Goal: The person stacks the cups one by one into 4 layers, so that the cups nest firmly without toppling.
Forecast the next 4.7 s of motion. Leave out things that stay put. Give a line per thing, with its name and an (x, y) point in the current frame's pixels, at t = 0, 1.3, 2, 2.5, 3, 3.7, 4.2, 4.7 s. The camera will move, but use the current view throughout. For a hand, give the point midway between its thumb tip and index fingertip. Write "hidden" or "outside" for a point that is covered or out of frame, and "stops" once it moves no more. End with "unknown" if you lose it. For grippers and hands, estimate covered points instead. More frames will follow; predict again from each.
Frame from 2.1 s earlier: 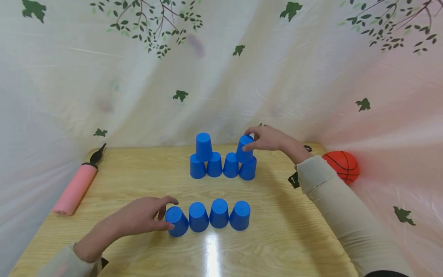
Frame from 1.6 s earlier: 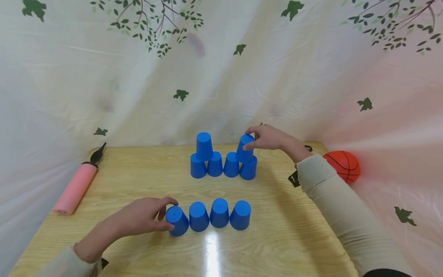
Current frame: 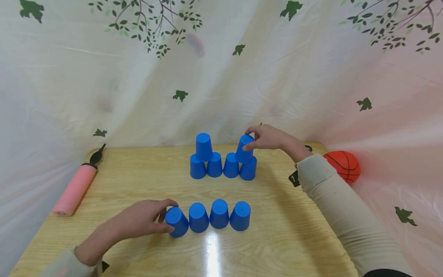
blue plastic cup: (177, 222) (178, 222) (175, 220) (174, 210) (179, 195) (192, 178) (200, 170) (209, 156)
left hand: (177, 218) (178, 217) (176, 214) (173, 203) (179, 188) (191, 172) (200, 164) (210, 149)
right hand: (246, 142) (256, 140) (260, 166) (247, 203) (243, 209) stops

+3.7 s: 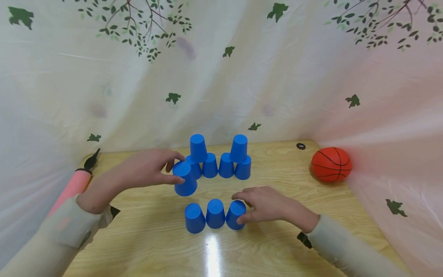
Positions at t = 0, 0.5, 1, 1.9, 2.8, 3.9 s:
blue plastic cup: (185, 178) (193, 170) (202, 156) (215, 143) (221, 143) (220, 144)
left hand: (184, 173) (193, 165) (202, 149) (216, 137) (222, 138) (222, 139)

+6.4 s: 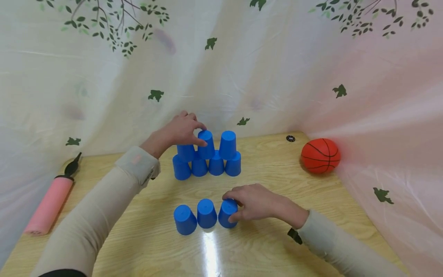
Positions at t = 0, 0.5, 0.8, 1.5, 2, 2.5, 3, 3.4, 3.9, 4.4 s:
blue plastic cup: (228, 213) (228, 213) (228, 213) (227, 213) (228, 208) (230, 196) (228, 180) (228, 165) (227, 150) (227, 138)
left hand: (206, 138) (207, 138) (207, 137) (191, 140) (172, 174) (171, 199) (173, 209) (176, 213) (179, 216) (182, 218)
right hand: (227, 209) (227, 209) (227, 208) (227, 209) (228, 203) (230, 193) (228, 176) (228, 159) (228, 143) (228, 130)

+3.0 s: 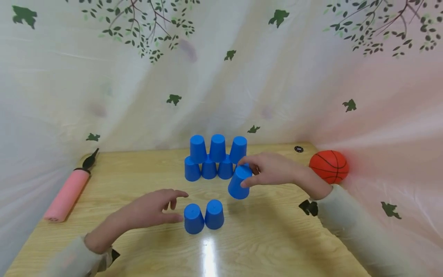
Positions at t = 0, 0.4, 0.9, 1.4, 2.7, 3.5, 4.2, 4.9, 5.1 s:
blue plastic cup: (240, 182) (241, 167) (241, 153) (241, 142) (237, 128) (232, 128) stops
left hand: (187, 207) (189, 211) (191, 214) (193, 216) stops
right hand: (241, 178) (242, 162) (242, 147) (243, 135) (237, 121) (233, 119) stops

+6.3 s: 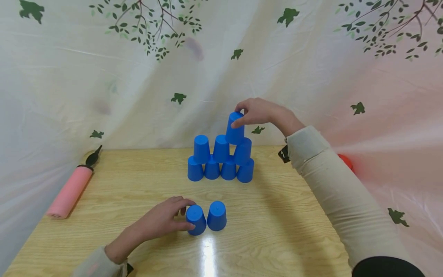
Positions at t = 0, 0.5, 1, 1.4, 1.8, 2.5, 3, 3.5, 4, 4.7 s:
blue plastic cup: (196, 220) (196, 220) (196, 220) (193, 219) (190, 215) (190, 180) (195, 166) (201, 152) (206, 146) (209, 136)
left hand: (197, 217) (197, 217) (196, 216) (194, 216) (190, 210) (189, 177) (196, 162) (202, 148) (207, 141) (210, 130)
right hand: (235, 119) (236, 119) (243, 117) (244, 139) (228, 190) (216, 210) stops

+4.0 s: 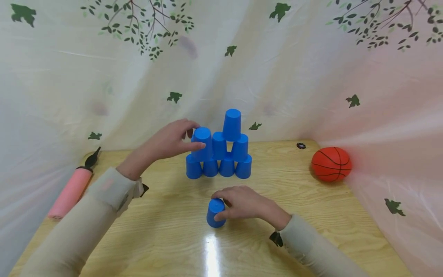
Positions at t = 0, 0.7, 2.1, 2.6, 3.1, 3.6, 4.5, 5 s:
blue plastic cup: (202, 144) (206, 134) (207, 125) stops
left hand: (203, 138) (206, 127) (207, 119) (208, 119) (208, 120) (208, 119) (187, 159) (191, 168)

